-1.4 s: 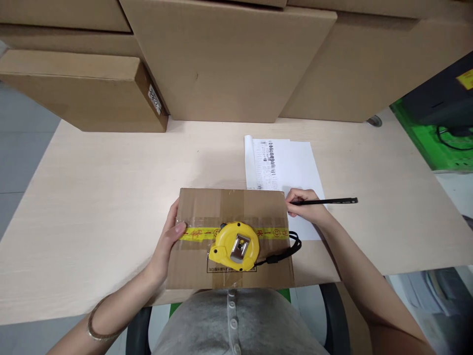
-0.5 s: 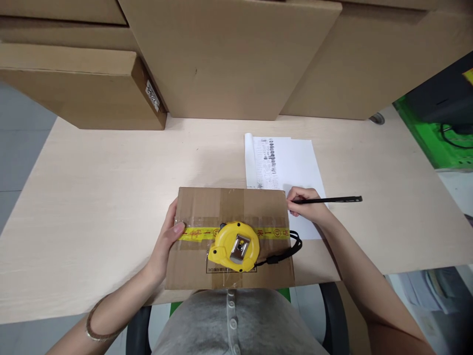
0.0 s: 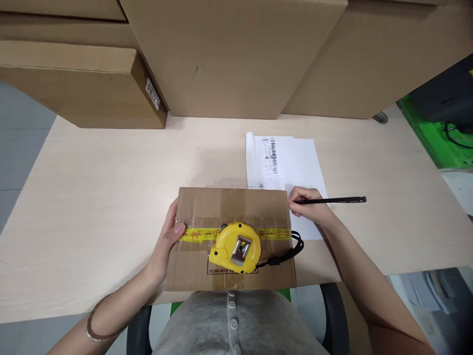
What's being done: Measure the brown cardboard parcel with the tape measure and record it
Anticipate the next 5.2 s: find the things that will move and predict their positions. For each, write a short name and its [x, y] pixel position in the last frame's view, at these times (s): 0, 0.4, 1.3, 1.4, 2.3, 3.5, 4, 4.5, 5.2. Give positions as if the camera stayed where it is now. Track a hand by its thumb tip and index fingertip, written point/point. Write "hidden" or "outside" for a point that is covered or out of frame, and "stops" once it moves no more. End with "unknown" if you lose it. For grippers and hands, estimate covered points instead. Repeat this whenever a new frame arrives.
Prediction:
brown SF Express cardboard parcel: [232, 238] [232, 238] [233, 238] [233, 237] [227, 238] [233, 235] [235, 234] [238, 231] [242, 225]
yellow tape measure: [237, 248] [237, 248] [237, 248] [237, 248] [235, 246] [320, 224] [231, 231] [314, 204] [382, 244]
black pen: [330, 200] [330, 201] [331, 201] [331, 200] [304, 205] stops
left hand: [183, 219]/[187, 195] [183, 219]/[186, 196] [182, 219]/[186, 195] [183, 219]/[186, 194] [162, 220]/[198, 205] [178, 228]/[195, 207] [169, 225]/[194, 201] unknown
right hand: [279, 201]/[295, 206] [280, 201]/[295, 206] [280, 202]/[297, 206] [280, 200]/[297, 205] [224, 270]/[228, 226] [314, 234]/[313, 209] [228, 245]/[225, 230] [313, 197]/[316, 201] [348, 250]/[364, 211]

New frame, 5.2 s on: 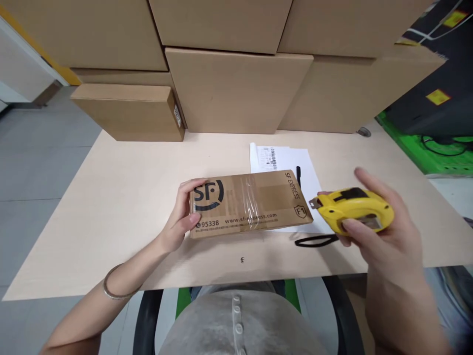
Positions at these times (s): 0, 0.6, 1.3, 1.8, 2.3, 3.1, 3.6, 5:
brown SF Express cardboard parcel: [249, 204] [242, 210] [249, 207] [245, 208] [239, 213] [241, 211] [243, 216] [259, 212]
yellow tape measure: [355, 211] [227, 203] [338, 199] [233, 224] [325, 192] [292, 131] [245, 162] [291, 149]
left hand: [199, 214]/[204, 183] [183, 197]/[203, 193] [192, 204]/[201, 194] [170, 210]/[203, 193] [195, 246]/[201, 199] [184, 217]/[196, 170] [216, 165]/[228, 162] [235, 280]/[239, 254]
right hand: [329, 216]/[338, 187] [225, 210]/[197, 198] [329, 206]/[321, 188] [246, 208]/[223, 207] [315, 181]/[312, 175] [275, 134]/[283, 123] [233, 173]/[223, 151] [289, 142]/[277, 145]

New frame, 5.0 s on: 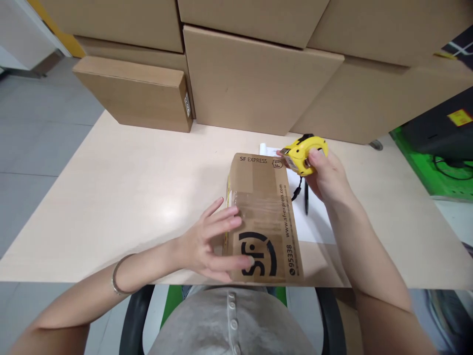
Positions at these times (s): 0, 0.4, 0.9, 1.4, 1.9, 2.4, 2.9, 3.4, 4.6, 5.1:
brown SF Express cardboard parcel: [264, 217] [239, 204] [249, 231] [247, 229] [247, 224] stops
yellow tape measure: [306, 155] [330, 171] [256, 237] [254, 228] stops
black pen: [306, 197] [306, 197] [306, 197] [306, 197] [331, 188] [331, 202] stops
left hand: [233, 285]/[242, 261] [211, 231]/[185, 157] [221, 205]/[220, 186] [215, 204]/[214, 187] [215, 200]/[214, 186] [211, 202]/[208, 185] stops
right hand: [309, 149]/[293, 149] [329, 165]/[319, 164] [246, 241]/[247, 224] [300, 195]/[315, 210] [291, 202]/[299, 204] [288, 206]/[299, 212] [287, 206]/[298, 212] [288, 206]/[300, 212] [291, 205]/[303, 211] [290, 205]/[303, 211]

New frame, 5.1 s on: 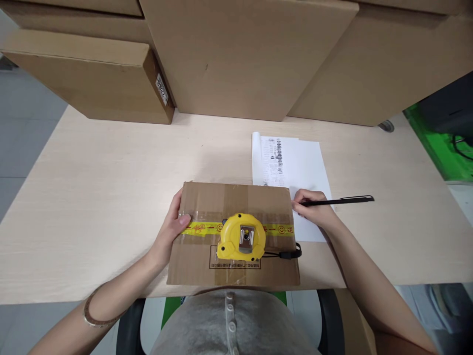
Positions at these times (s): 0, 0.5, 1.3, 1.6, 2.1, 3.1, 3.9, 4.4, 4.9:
brown SF Express cardboard parcel: [235, 233] [235, 233] [236, 233] [235, 234] [232, 233] [236, 232] [243, 224] [248, 217] [254, 226]
yellow tape measure: [242, 237] [242, 237] [242, 237] [244, 236] [193, 220] [330, 234] [328, 194] [401, 262] [391, 259]
black pen: [336, 201] [335, 199] [292, 188] stops
left hand: [192, 210]/[193, 186] [192, 209]/[192, 185] [176, 215]/[198, 199] [172, 215]/[199, 200] [159, 205]/[195, 203] [180, 223]/[195, 207] unknown
right hand: [287, 202]/[302, 209] [288, 202]/[301, 209] [297, 185]/[308, 201] [239, 262]/[233, 211] [179, 237]/[168, 212] [322, 246]/[318, 219] [314, 189]/[321, 194] [384, 267]/[396, 257] [356, 275]/[347, 219]

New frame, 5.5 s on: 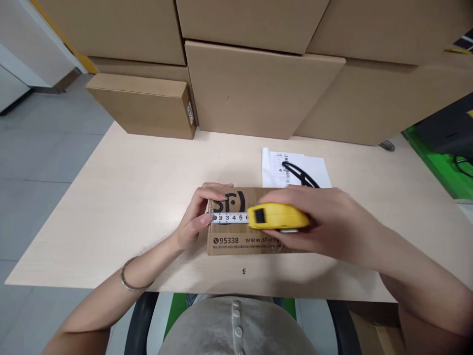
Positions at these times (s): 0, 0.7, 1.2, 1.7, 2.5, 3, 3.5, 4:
brown SF Express cardboard parcel: [266, 221] [271, 222] [271, 222] [260, 222] [261, 228] [257, 226] [266, 227] [267, 227]
yellow tape measure: [279, 217] [370, 214] [326, 212] [394, 217] [315, 163] [261, 173] [326, 183] [331, 185]
left hand: [211, 217]/[220, 202] [211, 216]/[218, 202] [208, 218]/[220, 201] [203, 240]/[215, 214] [236, 314]/[246, 241] [235, 173]/[248, 166] [245, 183]/[252, 169] [243, 181]/[251, 169]
right hand: [269, 228]/[255, 209] [357, 221]/[352, 207] [312, 225]/[311, 208] [357, 214]/[364, 205] [309, 157]/[308, 159] [251, 186]/[251, 172] [314, 197]/[318, 181] [313, 198]/[321, 187]

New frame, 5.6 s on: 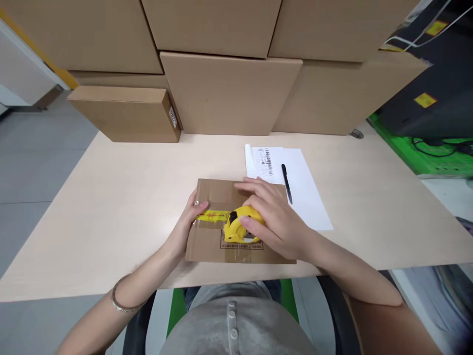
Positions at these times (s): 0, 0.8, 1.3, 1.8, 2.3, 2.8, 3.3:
black pen: [287, 183] [287, 183] [313, 187] [307, 183] stops
right hand: [242, 214]/[247, 217] [282, 189]/[295, 200] [276, 201]/[287, 200] [273, 200]/[286, 205] stops

